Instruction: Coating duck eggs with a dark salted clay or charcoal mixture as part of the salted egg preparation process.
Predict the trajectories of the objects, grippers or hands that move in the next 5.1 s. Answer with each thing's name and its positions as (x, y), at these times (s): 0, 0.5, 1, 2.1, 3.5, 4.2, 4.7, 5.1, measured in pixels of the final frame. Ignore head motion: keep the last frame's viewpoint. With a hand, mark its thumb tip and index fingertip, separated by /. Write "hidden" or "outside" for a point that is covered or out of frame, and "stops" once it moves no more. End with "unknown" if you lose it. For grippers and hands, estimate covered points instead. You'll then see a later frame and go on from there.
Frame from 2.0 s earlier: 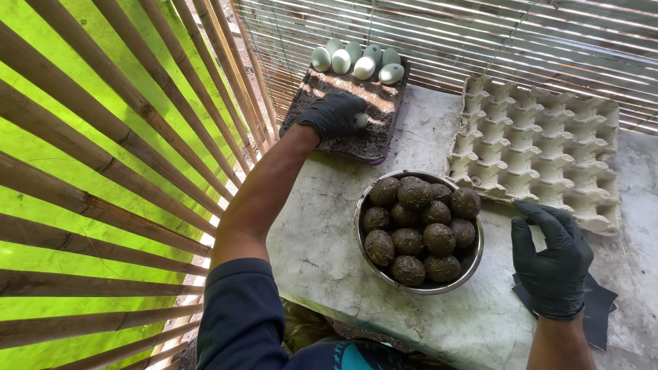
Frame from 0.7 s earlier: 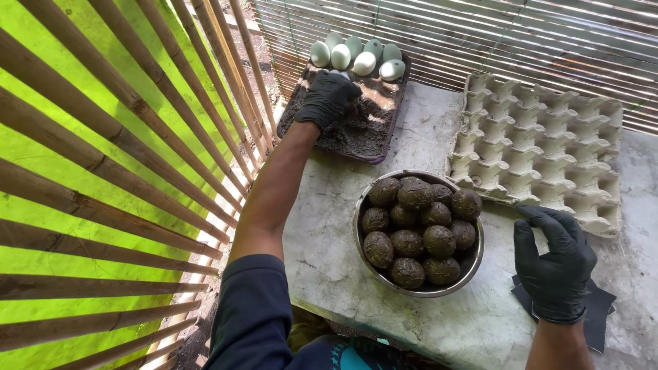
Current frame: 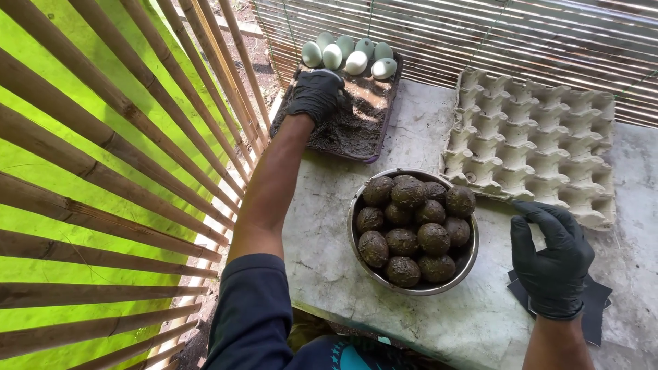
duck egg: (342, 102) (313, 105) (317, 115) (323, 114) (349, 104) (374, 105) (373, 107) (352, 99)
left hand: (343, 96)/(341, 88) (316, 99)/(310, 101) (321, 104)/(315, 112) (299, 93)/(314, 82) (336, 104)/(350, 107) (374, 95)/(379, 95) (371, 95)/(388, 90) (343, 82)/(353, 76)

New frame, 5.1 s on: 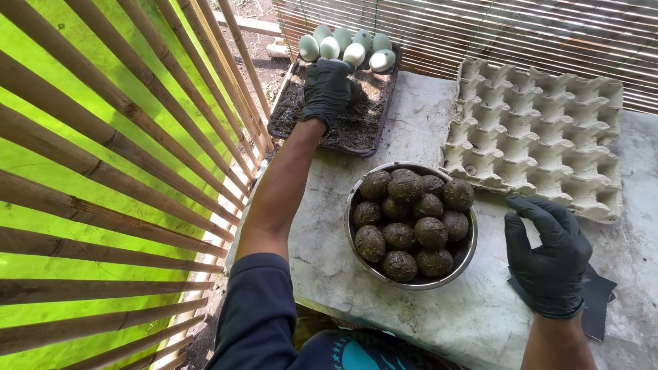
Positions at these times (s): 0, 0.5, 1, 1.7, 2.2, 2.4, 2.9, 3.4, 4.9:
duck egg: (352, 92) (340, 97) (325, 105) (323, 120) (328, 125) (337, 128) (338, 125) (339, 118) (333, 107)
left hand: (341, 75)/(352, 69) (337, 82)/(333, 93) (339, 92)/(329, 100) (334, 117)/(321, 125) (330, 111)/(336, 133) (346, 120)/(348, 135) (347, 156)/(353, 125) (350, 136)/(349, 103) (352, 192)/(373, 152)

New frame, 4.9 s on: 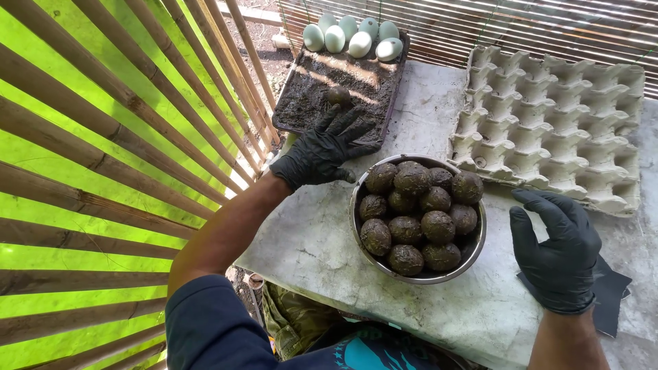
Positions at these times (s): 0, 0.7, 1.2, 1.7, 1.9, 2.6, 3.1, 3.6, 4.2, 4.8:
left hand: (357, 185)/(380, 144) (356, 157)/(375, 119) (330, 129)/(345, 107) (351, 119)/(349, 103) (348, 116)/(346, 113) (350, 103)/(352, 96) (328, 87)/(332, 79) (344, 97)/(344, 107) (345, 103)/(346, 100) (343, 72)/(326, 86)

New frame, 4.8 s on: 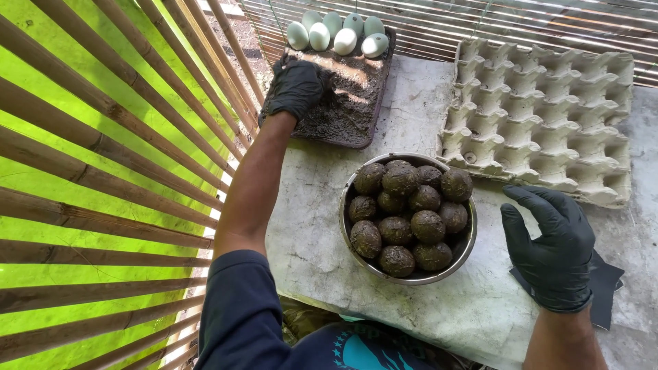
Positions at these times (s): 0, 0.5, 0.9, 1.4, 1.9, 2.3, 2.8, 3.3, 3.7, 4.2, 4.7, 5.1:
duck egg: (326, 92) (333, 99) (332, 104) (335, 112) (332, 104) (325, 106) (330, 106) (335, 113) (338, 118) (339, 121) (341, 97) (339, 102)
left hand: (329, 69)/(313, 84) (342, 94)/(328, 107) (347, 95)/(322, 112) (344, 114)/(338, 122) (300, 73)/(315, 69) (330, 94)/(328, 78) (340, 82)/(324, 102) (344, 108)/(323, 105) (350, 115)/(335, 102) (340, 114)/(327, 117) (351, 86)/(345, 96) (355, 81)/(337, 93)

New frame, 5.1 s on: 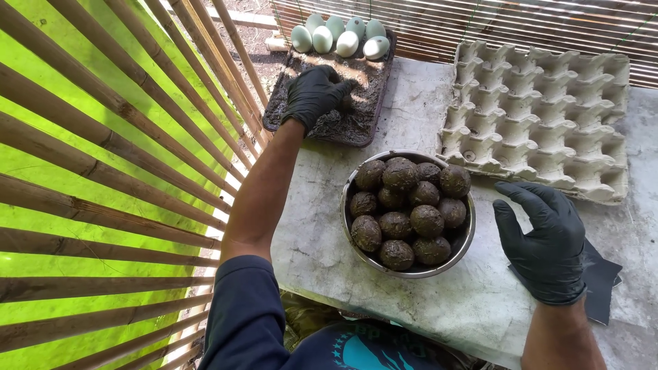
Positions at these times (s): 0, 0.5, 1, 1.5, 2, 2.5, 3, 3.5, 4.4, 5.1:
duck egg: (342, 102) (338, 113) (358, 153) (388, 209) (384, 203) stops
duck egg: (347, 43) (347, 43) (347, 43) (347, 43) (347, 43) (347, 43) (352, 42) (348, 58) (335, 103) (341, 109)
left hand: (357, 81)/(340, 93) (346, 104)/(332, 108) (362, 167)/(365, 145) (386, 228)/(398, 192) (380, 218)/(381, 184) (336, 57)/(338, 49) (349, 48)/(360, 26) (340, 46)/(350, 41) (337, 95)/(332, 94) (340, 93)/(347, 88)
right hand: (500, 200)/(503, 185) (499, 199)/(502, 185) (513, 193)/(517, 179) (512, 194)/(516, 181) (512, 198)/(516, 182) (507, 197)/(509, 182) (511, 193)/(514, 179) stops

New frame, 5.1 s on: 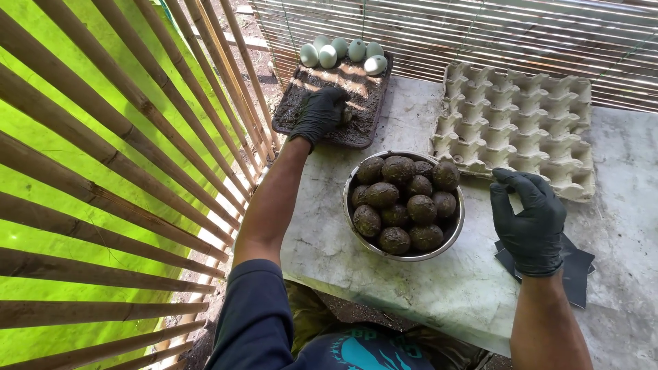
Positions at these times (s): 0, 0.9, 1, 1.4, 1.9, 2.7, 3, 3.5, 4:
left hand: (344, 102)/(350, 97) (344, 123)/(333, 123) (348, 124)/(338, 125) (338, 116)/(346, 113) (341, 94)/(346, 84) (349, 123)/(347, 125) (359, 118)/(350, 123) (351, 118)/(349, 107) (356, 111)/(346, 104)

